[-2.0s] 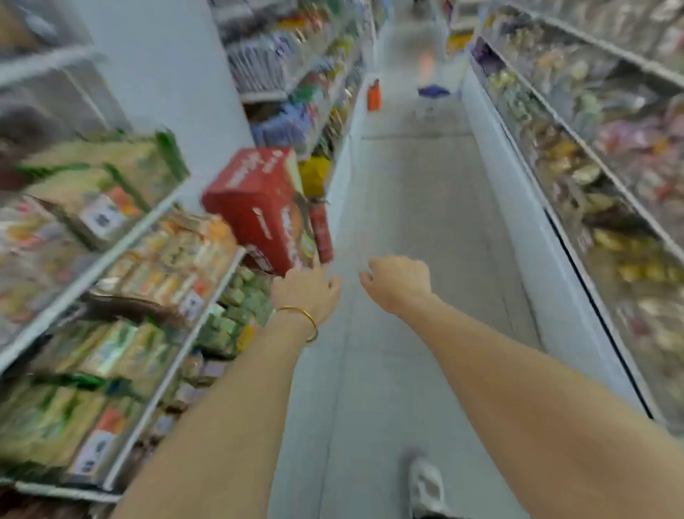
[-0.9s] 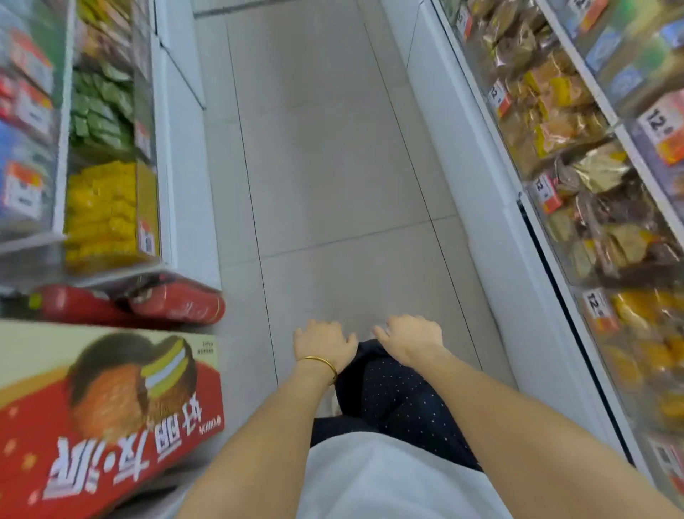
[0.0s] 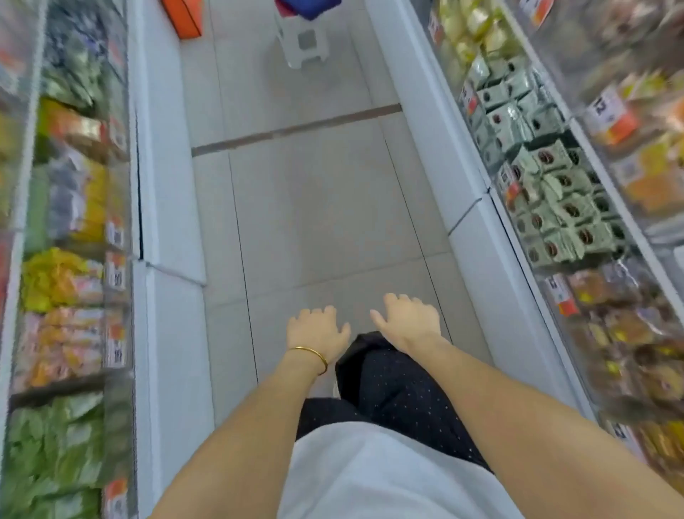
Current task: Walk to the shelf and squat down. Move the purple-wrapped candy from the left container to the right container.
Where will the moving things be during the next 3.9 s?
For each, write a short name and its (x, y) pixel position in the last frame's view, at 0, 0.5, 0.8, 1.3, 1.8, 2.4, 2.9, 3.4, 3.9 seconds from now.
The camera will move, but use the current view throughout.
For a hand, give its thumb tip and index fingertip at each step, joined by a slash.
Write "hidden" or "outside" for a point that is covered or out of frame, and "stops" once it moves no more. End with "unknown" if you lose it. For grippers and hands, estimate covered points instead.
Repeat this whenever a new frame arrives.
left hand: (345, 320)/(329, 317) (323, 87)/(316, 95) (309, 3)/(304, 13) outside outside outside outside outside outside
right hand: (374, 308)/(389, 307) (348, 87)/(358, 97) (335, 3)/(344, 15) outside outside outside outside outside outside

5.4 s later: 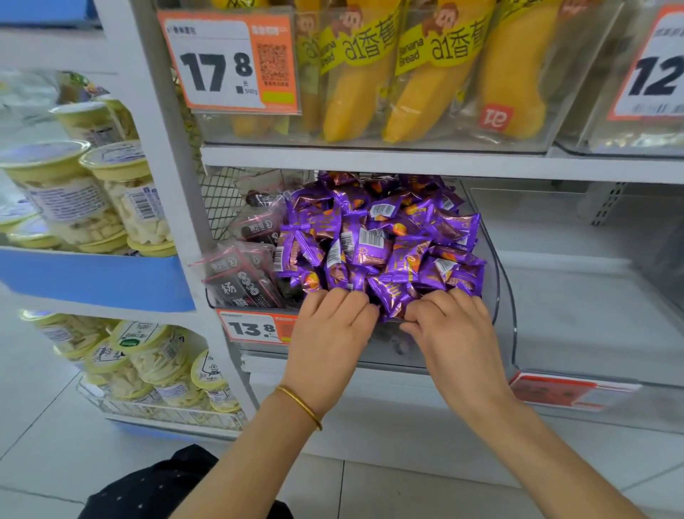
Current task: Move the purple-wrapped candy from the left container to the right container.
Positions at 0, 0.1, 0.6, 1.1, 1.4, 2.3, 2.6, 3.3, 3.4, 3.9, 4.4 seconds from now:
clear bin of purple candies: (374, 257) (374, 255) (376, 260) (381, 290) (381, 294) (388, 286) stops
purple-wrapped candy: hidden hidden hidden hidden hidden (528, 210) (559, 221) (509, 240) (505, 238) (510, 245) (548, 233)
purple-wrapped candy: hidden hidden hidden hidden hidden (439, 247) (484, 239) (480, 266) (484, 263) hidden hidden
left hand: (360, 313)/(368, 309) (358, 312)/(368, 306) (359, 318)/(369, 310) (361, 357)/(369, 350) (398, 350)/(394, 342) (426, 215)/(427, 233) (469, 217)/(492, 222) (499, 291)/(478, 193) (503, 282)/(483, 210) (500, 262)/(499, 214) (480, 357)/(498, 259)
right hand: (408, 323)/(418, 322) (408, 321)/(417, 320) (410, 322)/(420, 328) (417, 363)/(426, 367) (447, 367)/(438, 367) (500, 225)/(530, 216) (516, 241)/(567, 220) (499, 264)/(487, 216) (511, 272)/(483, 218) (500, 259)/(496, 209) (554, 227)/(558, 220)

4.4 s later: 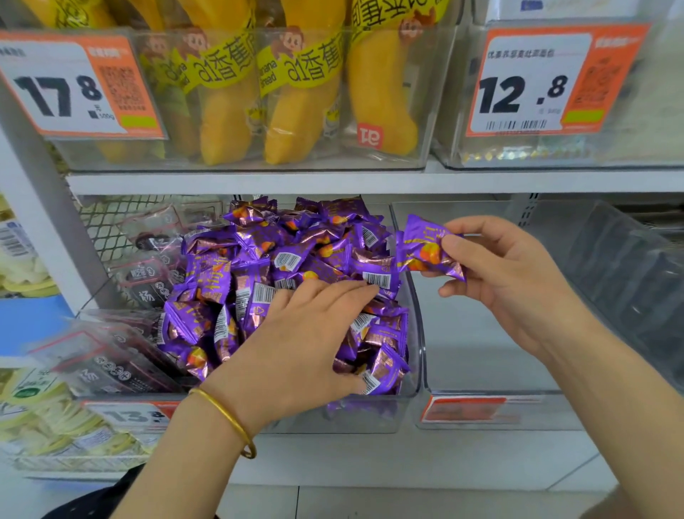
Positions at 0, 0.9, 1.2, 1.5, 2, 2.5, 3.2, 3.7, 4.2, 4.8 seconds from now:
purple-wrapped candy: (430, 248) (453, 261) (419, 270) (417, 270) (416, 272) (421, 263) stops
pair of purple-wrapped candies: hidden hidden (392, 237) (368, 229) (373, 226) (407, 216) (477, 232) (445, 277) (434, 269) (431, 272)
left hand: (381, 376)/(393, 275) (361, 302)/(379, 261) (362, 280)/(364, 247) (359, 274)/(367, 237) (355, 267)/(354, 237) (382, 273)/(380, 246) (420, 293)/(391, 254) (386, 305)/(387, 253) (372, 293)/(390, 253) (368, 285)/(380, 263)
right hand: (441, 241)/(442, 233) (456, 254)/(461, 247) (412, 274)/(418, 254) (413, 281)/(417, 263) (410, 285)/(420, 255) (434, 237)/(427, 241) (427, 310)/(425, 270) (419, 312)/(418, 297) (416, 298)/(421, 279) (411, 302)/(424, 268)

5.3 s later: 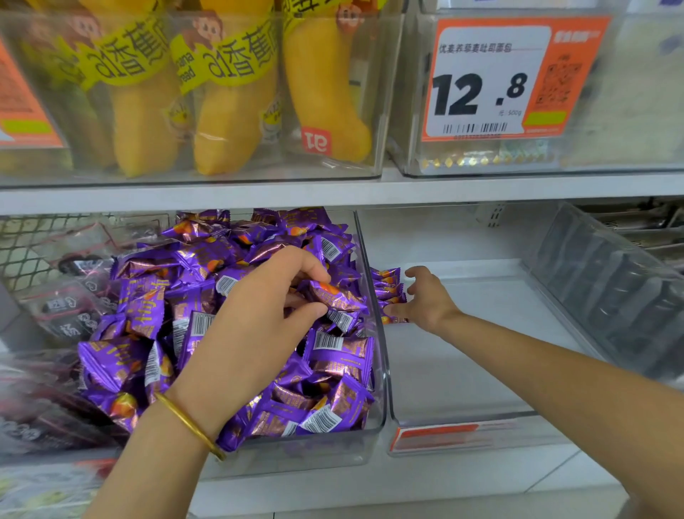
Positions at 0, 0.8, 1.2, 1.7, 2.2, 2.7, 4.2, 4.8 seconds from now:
purple-wrapped candy: (339, 299) (356, 305) (397, 290) (406, 270) (433, 266) (401, 321) stops
purple-wrapped candy: hidden hidden (342, 361) (343, 303) (396, 273) (393, 311) stops
left hand: (325, 305)/(334, 280) (351, 317)/(347, 300) (326, 388)/(353, 342) (320, 292)/(329, 285) (320, 270)/(342, 241) (320, 283)/(340, 258) (300, 276)/(320, 258) (301, 276)/(321, 258)
right hand: (383, 307)/(405, 270) (363, 319)/(364, 294) (402, 302)/(412, 275) (428, 278)/(408, 251) (428, 271)/(432, 252) (404, 335)/(408, 315) (377, 334)/(396, 317) (375, 332)/(398, 315)

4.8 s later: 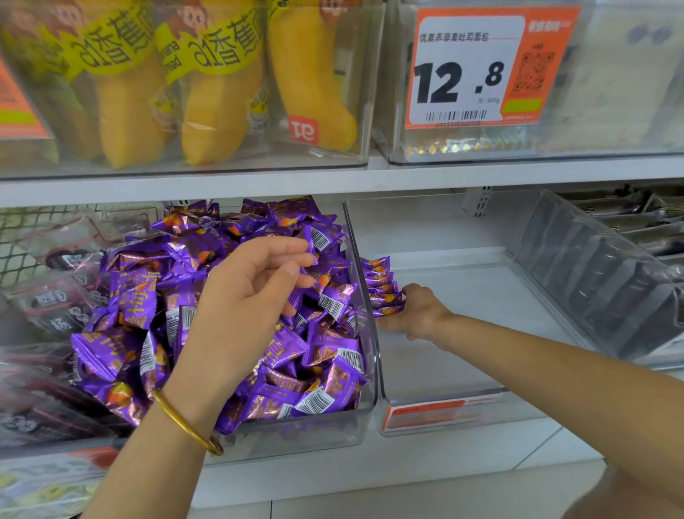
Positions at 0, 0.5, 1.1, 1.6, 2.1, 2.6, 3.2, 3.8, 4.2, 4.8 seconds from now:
purple-wrapped candy: (388, 307) (387, 318) (388, 324) (388, 324) (388, 324) (388, 324) (388, 324) hidden hidden hidden
purple-wrapped candy: hidden (336, 387) (327, 392) (270, 276) (266, 271) (321, 278) hidden hidden hidden hidden
purple-wrapped candy: hidden hidden hidden (334, 348) (351, 252) (352, 250) (426, 276) (392, 334) (390, 341) (393, 342)
left hand: (292, 264)/(311, 245) (289, 264)/(310, 244) (359, 383)/(357, 348) (242, 263)/(237, 272) (231, 261)/(236, 216) (318, 278)/(319, 266) (344, 296)/(351, 230) (334, 292)/(342, 244) (333, 291)/(343, 245) (323, 289)/(335, 243)
right hand: (366, 320)/(388, 303) (370, 312)/(399, 293) (384, 297)/(411, 256) (322, 366)/(329, 317) (356, 266)/(342, 267) (365, 251)/(348, 241) (420, 271)/(422, 271) (395, 338)/(389, 327) (380, 340)/(390, 307) (380, 339)/(402, 311)

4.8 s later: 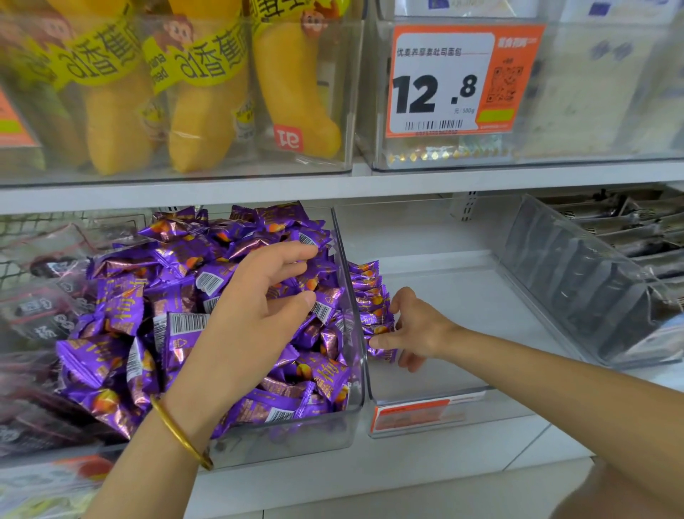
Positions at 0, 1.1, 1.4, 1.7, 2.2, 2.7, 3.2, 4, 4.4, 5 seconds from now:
purple-wrapped candy: (323, 373) (323, 373) (323, 373) (323, 373) (323, 373) (323, 373) (323, 373) (323, 373) (329, 376) (339, 336)
left hand: (311, 292)/(321, 247) (309, 294)/(318, 248) (306, 292)/(316, 247) (307, 293)/(315, 249) (305, 292)/(315, 247) (306, 292)/(315, 248) (305, 292)/(314, 248) (311, 298)/(331, 264) (349, 375)/(358, 348) (346, 349)/(329, 327)
right hand: (369, 342)/(391, 314) (367, 343)/(383, 319) (372, 353)/(385, 315) (371, 340)/(387, 305) (377, 354)/(387, 296) (376, 339)/(390, 297) (377, 341)/(390, 294) (378, 335)/(388, 296) (377, 336)/(388, 300) (382, 345)/(386, 302)

